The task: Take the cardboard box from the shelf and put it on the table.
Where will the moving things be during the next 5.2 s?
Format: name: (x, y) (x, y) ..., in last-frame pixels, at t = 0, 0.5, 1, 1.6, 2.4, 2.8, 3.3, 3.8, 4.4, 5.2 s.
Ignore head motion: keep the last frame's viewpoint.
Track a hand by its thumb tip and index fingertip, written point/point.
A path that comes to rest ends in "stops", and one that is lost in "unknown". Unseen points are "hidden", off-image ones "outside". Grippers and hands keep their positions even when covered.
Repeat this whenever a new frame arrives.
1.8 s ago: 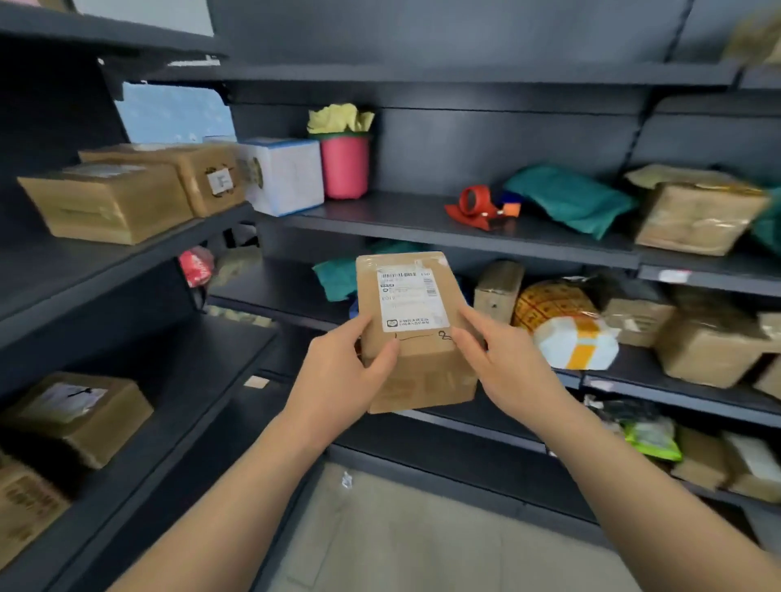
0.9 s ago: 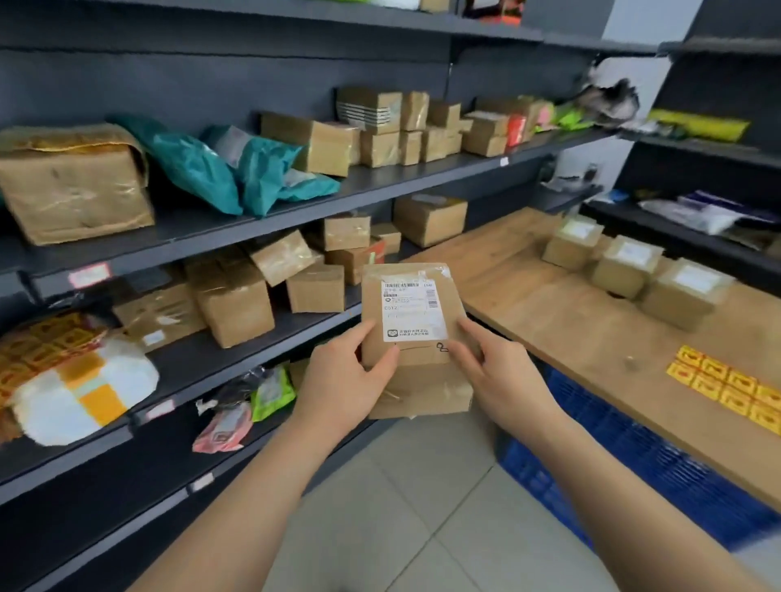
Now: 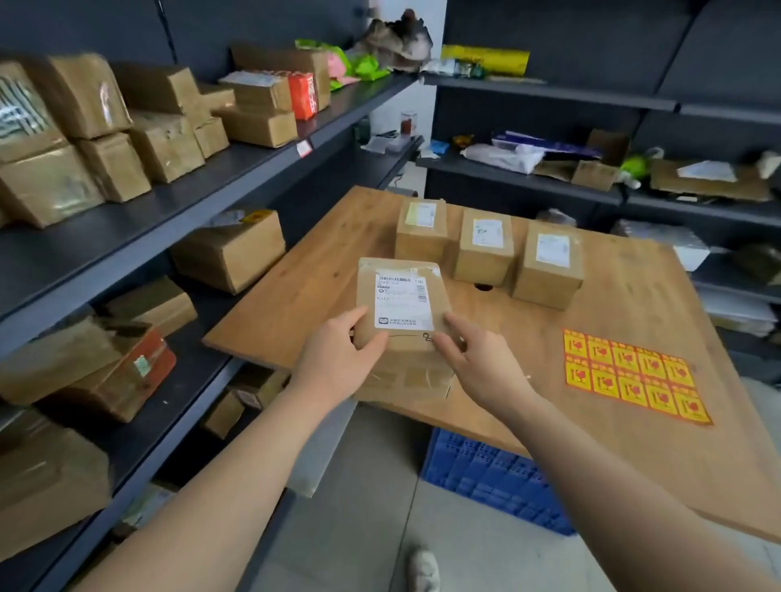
small taped cardboard box with white label: (404, 327) (397, 290) (379, 278) (375, 269) (373, 278) stops
left hand: (386, 329)/(370, 299) (388, 289)/(371, 270) (366, 278)/(354, 260) (355, 265)/(348, 248) (213, 466)/(156, 453) unknown
right hand: (435, 328)/(440, 308) (421, 282)/(424, 279) (392, 275)/(399, 271) (387, 268)/(390, 256) (259, 416)/(236, 384) outside unknown

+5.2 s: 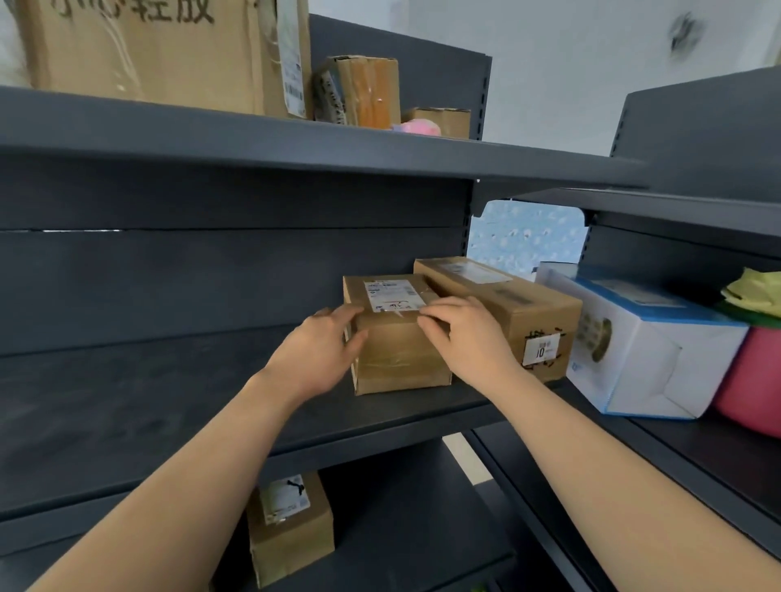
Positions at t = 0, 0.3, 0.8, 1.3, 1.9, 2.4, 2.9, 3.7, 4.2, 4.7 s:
small cardboard box with red-marked label: (395, 332) (396, 331) (404, 343) (463, 508) hidden hidden hidden hidden hidden hidden
left hand: (365, 327)/(363, 303) (367, 308)/(367, 309) (386, 341)/(364, 306) (427, 551)/(408, 434) unknown
right hand: (422, 318)/(418, 311) (420, 306)/(420, 295) (431, 338)/(425, 314) (522, 554)/(530, 475) unknown

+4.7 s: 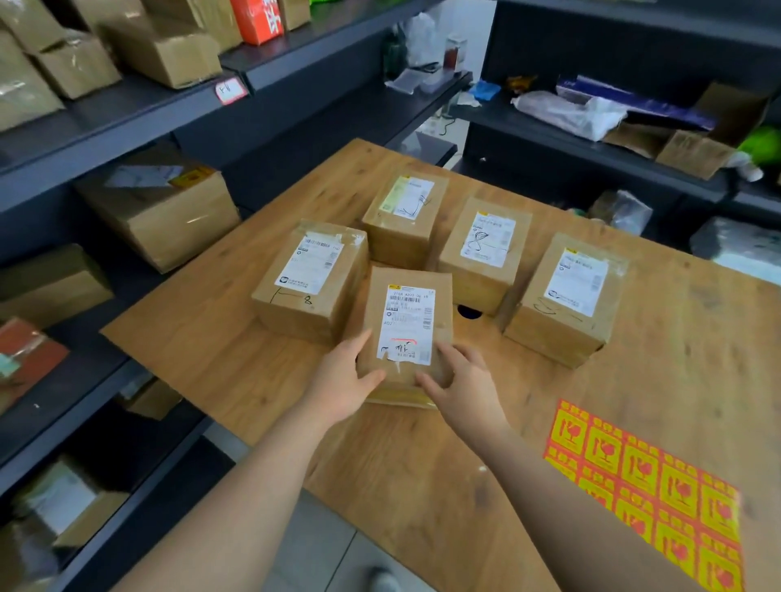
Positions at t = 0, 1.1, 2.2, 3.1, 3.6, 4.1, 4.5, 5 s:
left hand: (382, 371)/(367, 324) outside unknown
right hand: (417, 373)/(430, 336) outside unknown

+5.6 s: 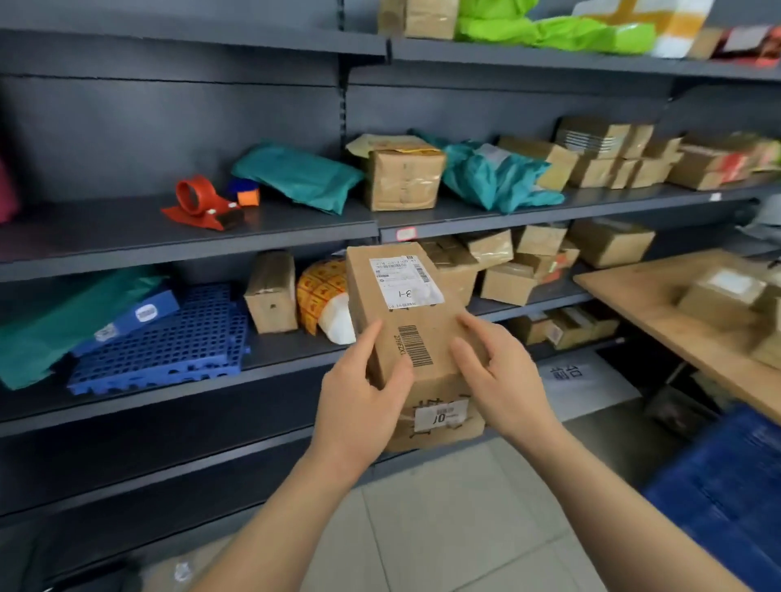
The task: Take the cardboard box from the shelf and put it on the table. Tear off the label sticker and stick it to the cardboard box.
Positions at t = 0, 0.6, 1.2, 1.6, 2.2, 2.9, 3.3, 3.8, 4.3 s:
long cardboard box with barcode: (411, 342) (715, 378) outside outside outside outside stops
left hand: (406, 353)/(381, 309) (712, 371)/(699, 338) outside outside outside outside outside outside outside
right hand: (455, 336)/(458, 305) (766, 395)/outside outside outside outside outside outside outside outside

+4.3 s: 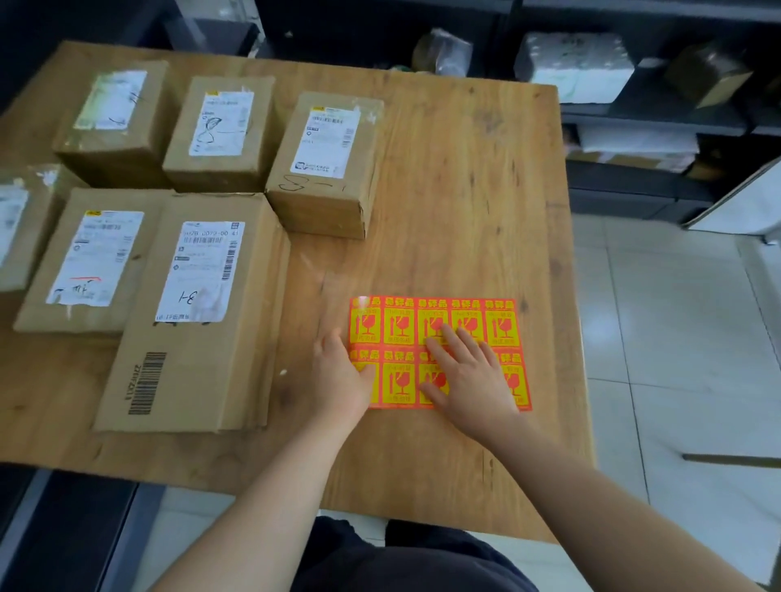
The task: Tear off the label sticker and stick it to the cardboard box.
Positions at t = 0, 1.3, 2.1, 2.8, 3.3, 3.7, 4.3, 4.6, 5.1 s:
sheet of red and yellow fragile stickers: (436, 352) (474, 377) (462, 386) (448, 405) (435, 429) (428, 428) (426, 394) stops
single red and yellow fragile sticker: hidden (378, 343) (376, 344) (388, 352) (411, 341) (428, 324) (459, 281) (414, 295) (357, 307)
left hand: (371, 364)/(342, 331) (382, 375)/(386, 366) (379, 371)/(389, 363) (379, 373)/(387, 366) (357, 370)/(363, 366) (351, 360)/(352, 355) (341, 339)/(326, 311) (400, 295)/(397, 304) (342, 309)/(341, 296)
right hand: (419, 378)/(428, 332) (387, 370)/(382, 360) (387, 364)/(384, 362) (398, 357)/(397, 364) (428, 330)/(427, 340) (453, 312)/(448, 318) (476, 288)/(473, 292) (432, 309)/(433, 307) (363, 331)/(365, 312)

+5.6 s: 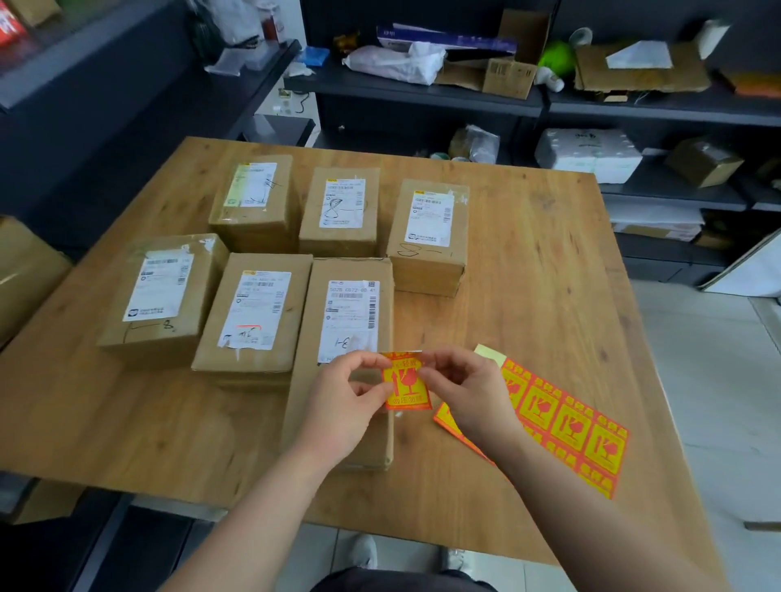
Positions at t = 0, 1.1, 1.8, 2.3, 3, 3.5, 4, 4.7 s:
single red and yellow fragile sticker: (405, 380) (368, 364) (367, 369) (365, 370) stops
left hand: (393, 385)/(392, 366) (357, 368)/(359, 340) (360, 366)/(361, 337) (356, 375)/(356, 347) (347, 377)/(346, 333) (326, 375)/(327, 329) (329, 377)/(330, 332) (316, 386)/(315, 342)
right hand: (420, 373)/(416, 359) (385, 357)/(384, 342) (385, 356)/(383, 342) (378, 361)/(376, 346) (378, 362)/(392, 324) (360, 376)/(366, 330) (359, 407)/(354, 359) (370, 408)/(372, 359)

